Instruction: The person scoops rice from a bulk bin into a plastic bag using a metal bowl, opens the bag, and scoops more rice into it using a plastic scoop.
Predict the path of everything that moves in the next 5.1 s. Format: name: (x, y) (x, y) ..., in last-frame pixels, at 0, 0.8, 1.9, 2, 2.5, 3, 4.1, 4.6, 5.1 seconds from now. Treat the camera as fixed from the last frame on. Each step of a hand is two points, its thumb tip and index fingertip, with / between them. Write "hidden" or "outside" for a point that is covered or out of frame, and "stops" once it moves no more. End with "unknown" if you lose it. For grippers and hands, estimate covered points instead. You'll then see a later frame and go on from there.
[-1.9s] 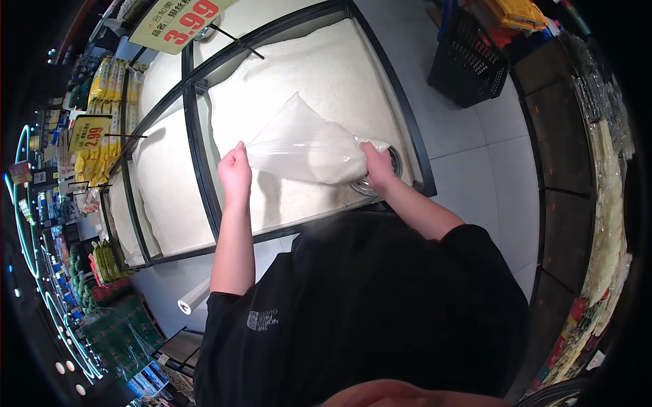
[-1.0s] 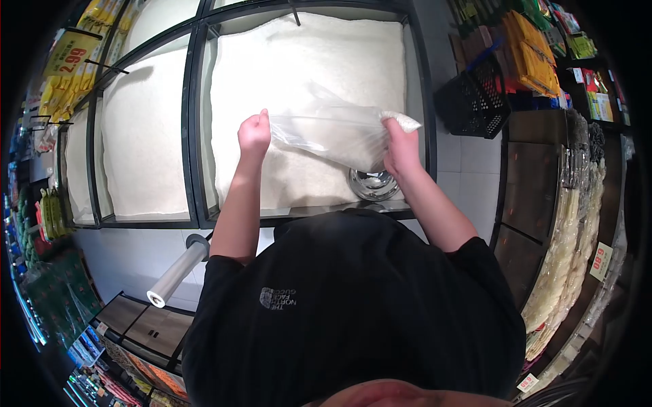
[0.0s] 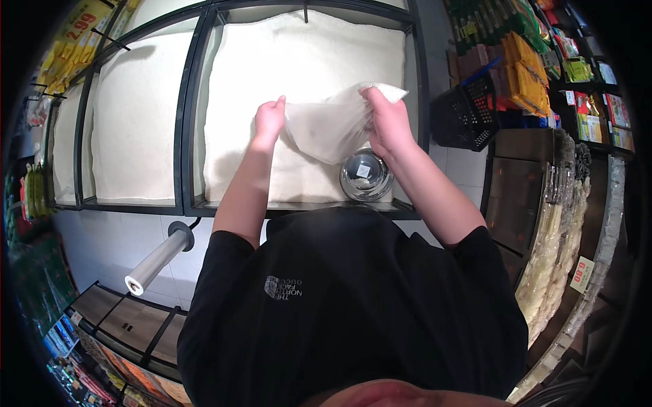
clear plastic bag: (329, 125) (329, 104) (336, 117) (338, 115) (350, 115) (351, 113) (345, 74) (362, 75) (359, 83)
left hand: (283, 98)/(280, 117) (329, 133)/(304, 120) (289, 118)/(290, 109) (291, 112)/(293, 103) (298, 104)/(295, 95) (298, 93)/(298, 88) (296, 16)/(287, 12) (283, 18)/(283, 14) (270, 16)/(264, 12)
right hand: (363, 88)/(362, 88) (365, 75)/(342, 74) (389, 74)/(382, 72) (393, 74)/(389, 72) (399, 58)/(400, 60) (402, 54)/(401, 55) (422, 51)/(427, 47) (441, 50)/(435, 40) (447, 43)/(434, 37)

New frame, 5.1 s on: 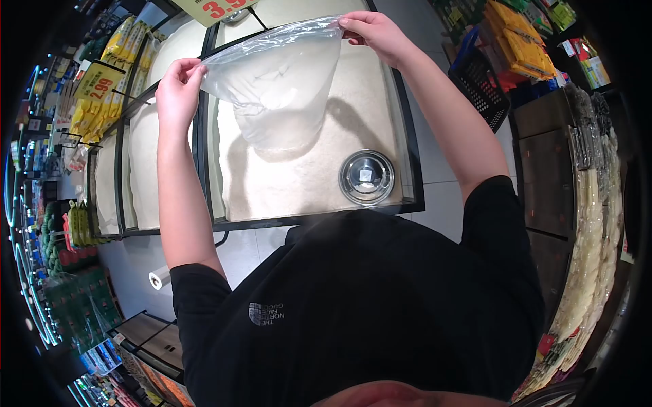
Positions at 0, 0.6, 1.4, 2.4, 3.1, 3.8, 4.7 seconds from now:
clear plastic bag: (278, 88) (276, 94) (276, 86) (266, 114) (266, 134) (265, 131) (246, 102)
metal bowl: (367, 178) (367, 178) (367, 178) (367, 177) (367, 148) (367, 170) (365, 175)
left hand: (201, 67)/(200, 65) (198, 78)/(198, 78) (200, 84)/(195, 77) (210, 128)/(207, 127) (209, 134)/(207, 132) (199, 108)/(197, 103) (157, 108)/(154, 106)
right hand: (338, 23)/(331, 25) (337, 31)/(331, 24) (325, 22)/(324, 21) (378, 159)/(377, 151) (387, 158)/(385, 156) (378, 164)/(376, 161) (289, 66)/(289, 67)

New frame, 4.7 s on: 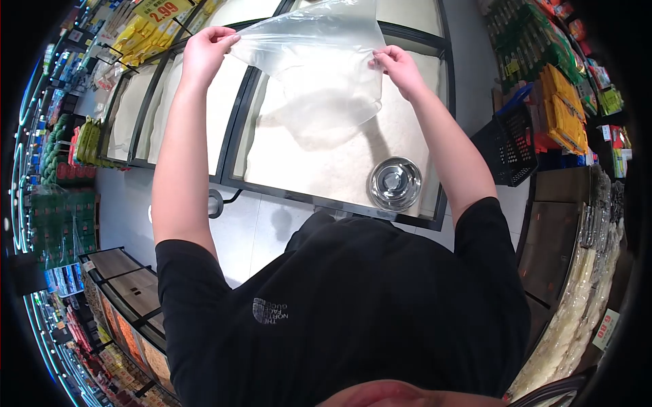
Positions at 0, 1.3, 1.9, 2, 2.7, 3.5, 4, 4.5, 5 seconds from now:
clear plastic bag: (321, 69) (321, 116) (288, 144) (291, 154) (291, 154) (291, 154) (290, 155) (225, 118) (248, 84)
left hand: (238, 37)/(233, 35) (232, 221)/(246, 225) (241, 235)/(245, 235) (246, 235)/(248, 237) (268, 259)/(264, 259) (267, 278)/(264, 278) (236, 280)/(237, 280) (137, 238)/(134, 225) (201, 51)/(225, 48)
right hand: (374, 54)/(372, 55) (340, 132)/(337, 130) (318, 167)/(329, 165) (317, 180)/(326, 172) (411, 171)/(423, 156) (331, 173)/(338, 181) (303, 131)/(303, 135) (244, 130)/(243, 126) (275, 123)/(275, 124)

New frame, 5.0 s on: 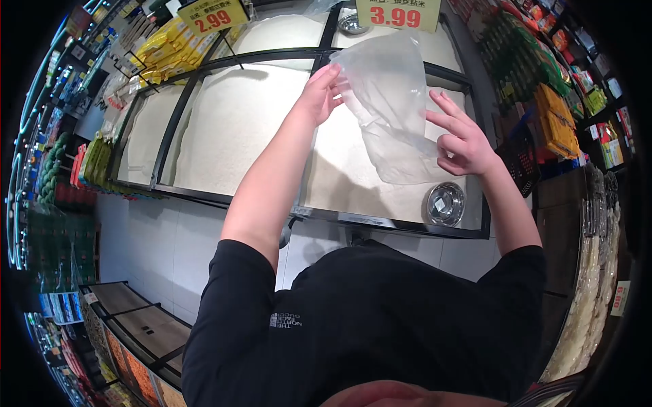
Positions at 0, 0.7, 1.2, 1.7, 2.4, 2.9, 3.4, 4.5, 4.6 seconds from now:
clear plastic bag: (392, 107) (420, 65) (408, 41) (403, 50) (195, 195) (146, 280) (155, 259) (121, 220) (117, 218)
left hand: (333, 62)/(339, 67) (379, 15)/(365, 14) (364, 29)/(356, 22) (347, 61)/(343, 58) (134, 244)/(138, 229) (160, 326)/(148, 321) (136, 285)/(136, 284) (110, 224)/(110, 227) (107, 222)/(107, 225)
right hand: (444, 146)/(455, 146) (481, 51)/(474, 58) (476, 9)/(466, 9) (480, 2)/(471, 5) (210, 178)/(214, 177) (137, 271)/(144, 271) (77, 285)/(69, 284) (128, 162)/(138, 166) (136, 164)/(144, 168)

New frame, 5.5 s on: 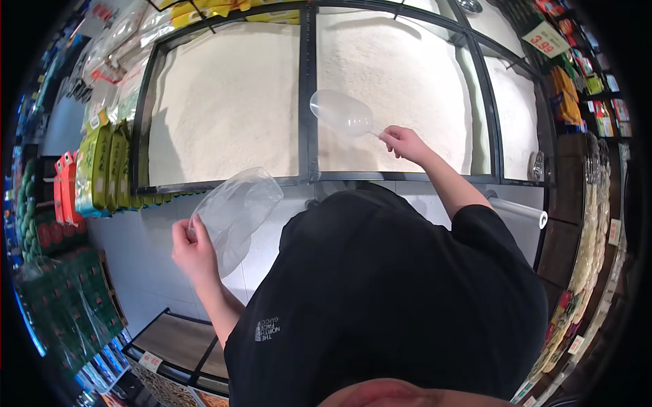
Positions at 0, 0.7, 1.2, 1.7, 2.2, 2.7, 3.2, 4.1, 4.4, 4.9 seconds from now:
clear plastic bag: (237, 214) (312, 119) (301, 149) (300, 176) (307, 151) (339, 143) (355, 144) (364, 144) (374, 134) (386, 124)
clear plastic scoop: (344, 114) (430, 141) (383, 110) (281, 96) (395, 121) (399, 146) (370, 154) (412, 149) (422, 140) (391, 150)
left hand: (194, 216)/(194, 227) (289, 111)/(278, 125) (254, 162)/(253, 176) (255, 199)/(254, 206) (262, 152)/(255, 156) (307, 139)/(298, 146) (331, 151)/(326, 159) (344, 146)/(337, 154) (354, 134)/(348, 141) (365, 131)/(359, 135)
right hand: (381, 137)/(385, 143) (453, 155)/(455, 153) (419, 118)/(422, 124) (320, 94)/(321, 88) (421, 137)/(427, 137) (420, 152)/(427, 153) (383, 158)/(387, 160) (434, 153)/(437, 153) (443, 147)/(445, 147) (411, 160)/(410, 157)

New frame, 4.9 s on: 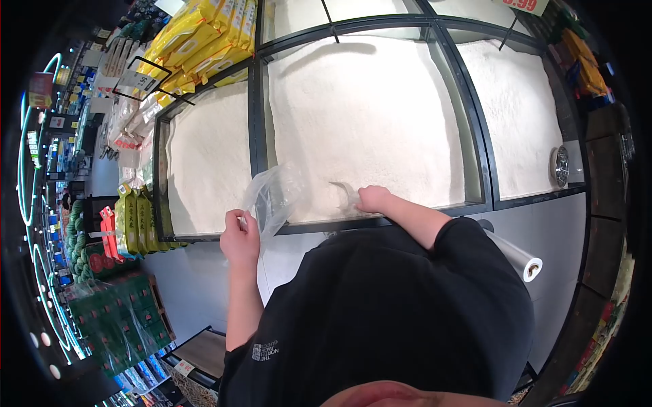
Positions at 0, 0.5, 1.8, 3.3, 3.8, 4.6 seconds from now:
clear plastic bag: (275, 197) (272, 202) (298, 201) (291, 205) (298, 204) (317, 193)
clear plastic scoop: (342, 196) (348, 198) (369, 192) (329, 196) (320, 197) (393, 194)
left hand: (247, 214)/(243, 217) (252, 212)/(245, 219) (229, 210)/(224, 214) (309, 197)/(302, 200) (298, 206)/(293, 208) (299, 194)/(288, 195)
right hand: (361, 204)/(365, 199) (370, 208)/(378, 199) (404, 204)/(414, 200) (348, 203)/(361, 200) (341, 199)/(357, 192) (407, 200)/(417, 197)

